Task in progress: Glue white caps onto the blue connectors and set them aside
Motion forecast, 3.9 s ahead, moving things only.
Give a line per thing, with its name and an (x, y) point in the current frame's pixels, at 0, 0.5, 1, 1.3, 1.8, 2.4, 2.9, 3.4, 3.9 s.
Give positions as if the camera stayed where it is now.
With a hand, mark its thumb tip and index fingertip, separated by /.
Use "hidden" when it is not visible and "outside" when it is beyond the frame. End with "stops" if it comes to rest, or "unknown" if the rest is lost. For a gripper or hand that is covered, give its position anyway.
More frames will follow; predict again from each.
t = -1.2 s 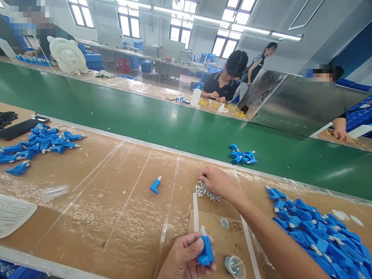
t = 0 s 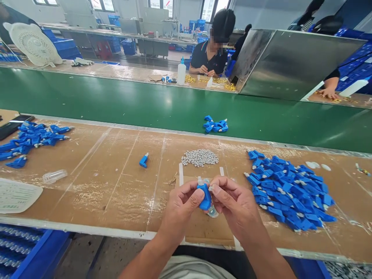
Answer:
blue connector: (203, 196) (202, 195) (200, 197) (184, 190) (138, 155) stops
bunch of blue connectors: (215, 125) (215, 125) (215, 125) (215, 125) (215, 125) (186, 118) (188, 116) (275, 135) (302, 159)
left hand: (203, 191)/(212, 188) (202, 190)/(209, 188) (202, 191)/(210, 200) (177, 182)/(181, 181) (133, 152)/(134, 154) (178, 130)/(184, 114) (183, 125)/(186, 117) (265, 144)/(272, 131) (289, 163)/(296, 148)
right hand: (213, 187)/(211, 194) (207, 186)/(205, 192) (205, 189)/(209, 196) (207, 186)/(211, 191) (212, 135)/(215, 139) (190, 131)/(189, 117) (189, 128)/(187, 118) (278, 151)/(272, 134) (324, 170)/(315, 155)

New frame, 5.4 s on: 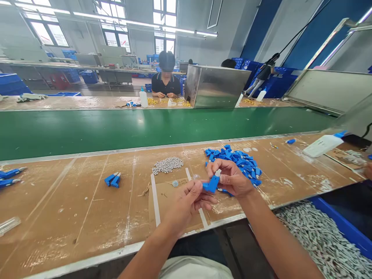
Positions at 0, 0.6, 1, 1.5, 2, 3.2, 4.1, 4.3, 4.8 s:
blue connector: (212, 184) (152, 212) (155, 211) (163, 209) (177, 212) (170, 210) (163, 213) (163, 212) (156, 202)
thin wooden glue stick: (170, 183) (170, 183) (187, 203) (191, 198) (187, 201) (187, 200) hidden hidden hidden
left hand: (202, 182)/(212, 186) (152, 209)/(156, 203) (154, 205)/(159, 203) (161, 203)/(169, 204) (173, 203)/(183, 209) (168, 204)/(175, 208) (158, 203)/(168, 210) (159, 203)/(168, 210) (152, 196)/(160, 198)
right hand: (220, 177)/(213, 173) (189, 194)/(189, 194) (182, 201)/(184, 204) (191, 194)/(190, 196) (189, 197)/(186, 197) (189, 197)/(187, 198) (158, 176)/(158, 180) (159, 177)/(159, 182) (161, 175)/(164, 178)

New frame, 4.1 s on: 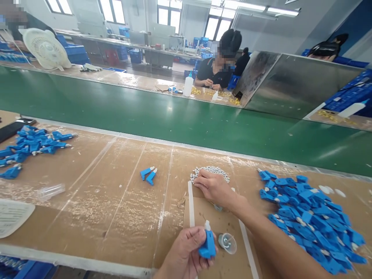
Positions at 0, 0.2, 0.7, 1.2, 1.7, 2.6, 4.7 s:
blue connector: (208, 243) (207, 240) (216, 236) (278, 278) (271, 278) (255, 270) (176, 209)
small white cap: hidden hidden (220, 198) (246, 234) (239, 234) (234, 235) hidden
left hand: (204, 228)/(213, 239) (205, 228)/(213, 239) (202, 219)/(209, 224) (236, 233)/(240, 242) (233, 234)/(238, 236) (233, 235)/(238, 244) (169, 199)/(163, 190)
right hand: (198, 182)/(196, 186) (198, 183)/(196, 188) (218, 193)/(219, 197) (252, 235)/(246, 238) (243, 237)/(238, 240) (238, 238)/(236, 241) (271, 167)/(271, 165)

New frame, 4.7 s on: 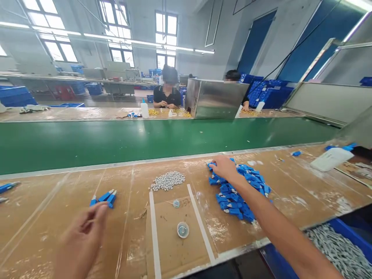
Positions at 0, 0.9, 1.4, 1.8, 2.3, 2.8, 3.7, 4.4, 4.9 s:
blue connector: hidden (170, 215) (159, 228) (168, 231) (180, 238) (179, 239) (172, 241) (151, 235) (154, 233)
thin wooden glue stick: (171, 202) (185, 211) (188, 229) (191, 223) (183, 227) (182, 225) (185, 231) (166, 209) hidden
left hand: (112, 215)/(111, 211) (172, 213)/(176, 206) (161, 220)/(166, 219) (166, 225)/(174, 224) (177, 229)/(187, 232) (176, 230)/(186, 236) (169, 236)/(179, 235) (149, 229)/(155, 226) (150, 229)/(153, 225)
right hand: (209, 164)/(210, 162) (187, 217)/(187, 214) (186, 229)/(186, 232) (195, 217)/(195, 220) (194, 222)/(192, 221) (192, 224)/(189, 224) (195, 225)/(195, 226) (185, 188)/(182, 190) (176, 188)/(177, 184)

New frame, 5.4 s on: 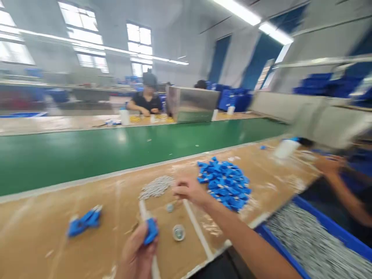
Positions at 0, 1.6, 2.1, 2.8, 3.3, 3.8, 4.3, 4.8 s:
small white cap: hidden hidden hidden (192, 241) (184, 243) stops
right hand: (175, 183)/(173, 187) (198, 190)/(191, 193) unknown

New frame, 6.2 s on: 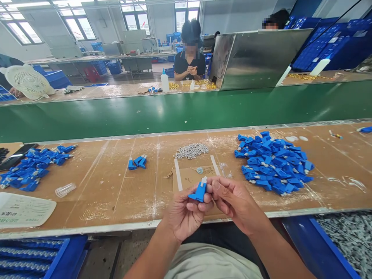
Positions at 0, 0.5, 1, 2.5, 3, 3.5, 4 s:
blue connector: (199, 192) (198, 203) (129, 160) stops
blue connector: hidden hidden hidden (186, 178) (187, 177) (181, 179) (192, 185)
thin wooden glue stick: (194, 169) (194, 169) (194, 169) (210, 186) (208, 188) (208, 188) (215, 180)
left hand: (201, 188)/(207, 189) (194, 192)/(200, 206) (126, 157)/(125, 162) (186, 174)/(190, 173) (185, 174)/(190, 172) (180, 176)/(189, 174) (191, 181)/(196, 180)
right hand: (212, 183)/(204, 188) (202, 195)/(196, 193) (242, 153)/(240, 151) (208, 184)/(209, 187) (208, 189)/(206, 189) (208, 188)/(206, 189) (220, 176)/(219, 179)

